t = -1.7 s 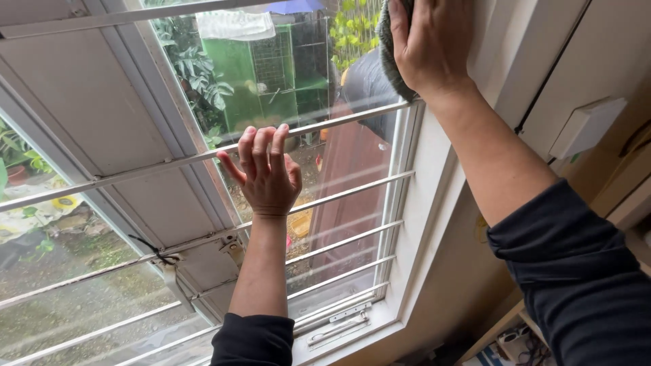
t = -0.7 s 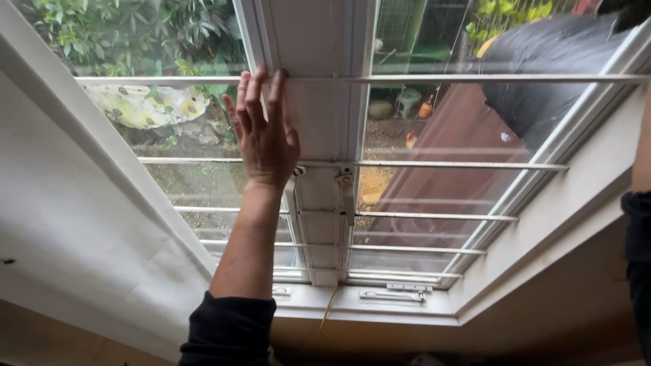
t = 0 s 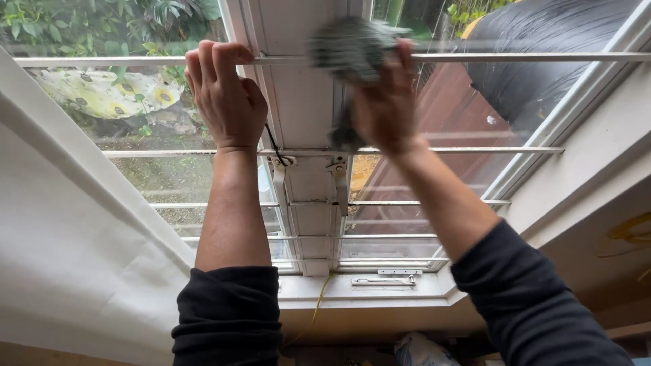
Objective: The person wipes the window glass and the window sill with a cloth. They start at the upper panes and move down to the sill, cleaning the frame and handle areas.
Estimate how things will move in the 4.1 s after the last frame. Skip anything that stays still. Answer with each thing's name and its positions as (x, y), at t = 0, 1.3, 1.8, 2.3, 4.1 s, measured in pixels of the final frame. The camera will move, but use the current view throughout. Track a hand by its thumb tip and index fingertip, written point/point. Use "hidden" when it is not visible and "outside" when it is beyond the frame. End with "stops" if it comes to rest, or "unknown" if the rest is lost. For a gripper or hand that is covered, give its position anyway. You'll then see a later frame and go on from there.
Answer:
gray-green knitted cloth: (353, 56) (544, 146) (375, 141) (508, 141) outside
left hand: (238, 94)/(244, 61) (233, 72)/(233, 46) unknown
right hand: (370, 80)/(344, 67) (529, 173)/(533, 154) (357, 168)/(357, 150) (497, 159)/(502, 145) unknown

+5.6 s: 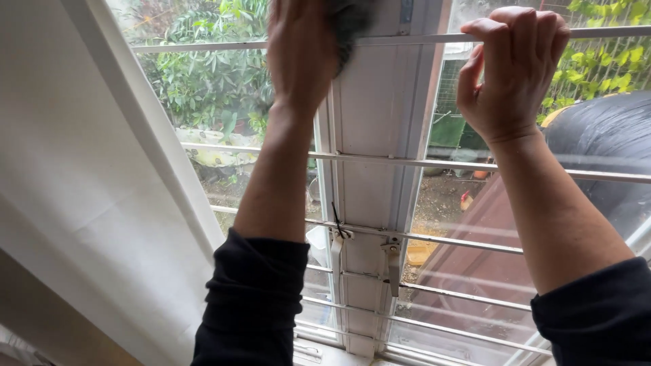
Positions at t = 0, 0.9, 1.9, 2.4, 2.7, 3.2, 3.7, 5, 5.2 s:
gray-green knitted cloth: hidden (131, 32) (152, 117) (256, 145) (197, 157) (268, 181) (255, 183) (294, 201) (314, 227)

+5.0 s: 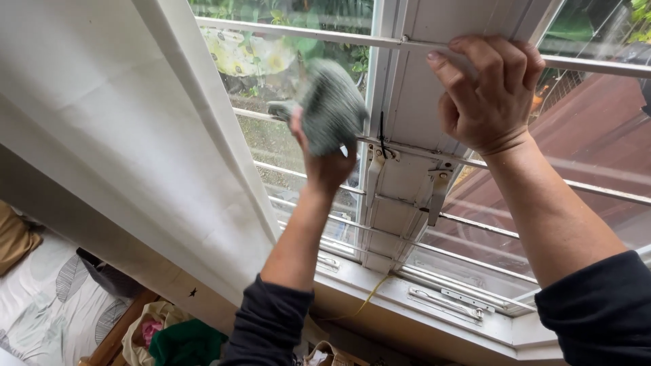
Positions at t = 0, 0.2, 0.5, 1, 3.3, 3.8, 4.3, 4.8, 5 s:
gray-green knitted cloth: (330, 107) (349, 141) (275, 130) (218, 102) (327, 189) (329, 187) (246, 159) (282, 168) (251, 143)
left hand: (346, 133)/(344, 115) (376, 160)/(363, 145) (248, 116)/(264, 105) (245, 104)/(253, 106) (345, 200)/(345, 192) (349, 201)/(354, 196) (239, 162)/(239, 156) (283, 179)/(282, 170) (279, 157)/(265, 144)
right hand: (463, 79)/(435, 62) (465, 78)/(437, 62) (461, 80)/(434, 62) (461, 80)/(433, 62) (437, 126)/(422, 115) (385, 217)/(377, 201) (387, 207)/(385, 210) stops

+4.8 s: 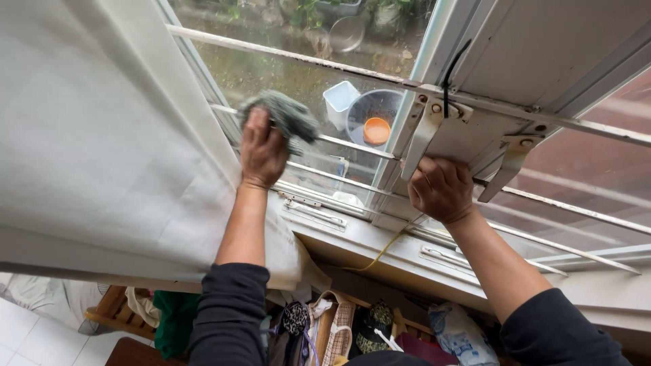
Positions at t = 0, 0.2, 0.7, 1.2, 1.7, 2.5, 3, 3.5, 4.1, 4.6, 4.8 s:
gray-green knitted cloth: (282, 116) (238, 81) (218, 76) (327, 111) (349, 131) (359, 117) (148, 38) (349, 6) (385, 14) (384, 77) (366, 156)
left hand: (284, 131)/(282, 119) (277, 101)/(256, 83) (250, 85)/(237, 75) (327, 130)/(334, 130) (337, 153)/(343, 153) (376, 131)/(389, 124) (176, 69)/(145, 33) (362, 21)/outside (466, 22)/outside (359, 93)/(369, 62) (355, 157)/(368, 151)

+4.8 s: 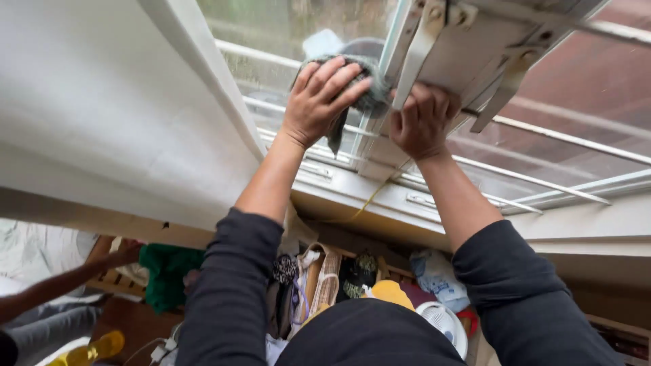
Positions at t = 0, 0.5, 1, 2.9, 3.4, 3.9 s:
gray-green knitted cloth: (351, 89) (200, 61) (354, 145) (359, 219) (291, 192) (336, 206)
left hand: (340, 91)/(354, 84) (181, 67)/(180, 46) (364, 149)/(371, 142) (368, 230)/(368, 222) (302, 193)/(300, 189) (331, 201)/(339, 199)

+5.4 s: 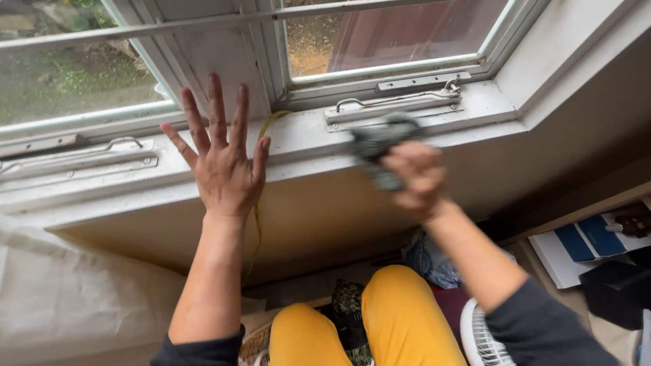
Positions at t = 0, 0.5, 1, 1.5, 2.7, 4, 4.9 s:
gray-green knitted cloth: (384, 147) (304, 159) (456, 104) (389, 113) (325, 136) (380, 124) (497, 112)
left hand: (271, 136)/(245, 88) (276, 140)/(243, 88) (269, 135)/(237, 87) (254, 133)/(219, 87) (259, 136)/(225, 91) (252, 134)/(229, 93) (255, 135)/(232, 94)
right hand: (396, 179)/(387, 158) (280, 200)/(280, 168) (435, 129)/(442, 112) (390, 145)/(385, 124) (340, 161)/(306, 135) (405, 151)/(383, 129) (465, 132)/(483, 105)

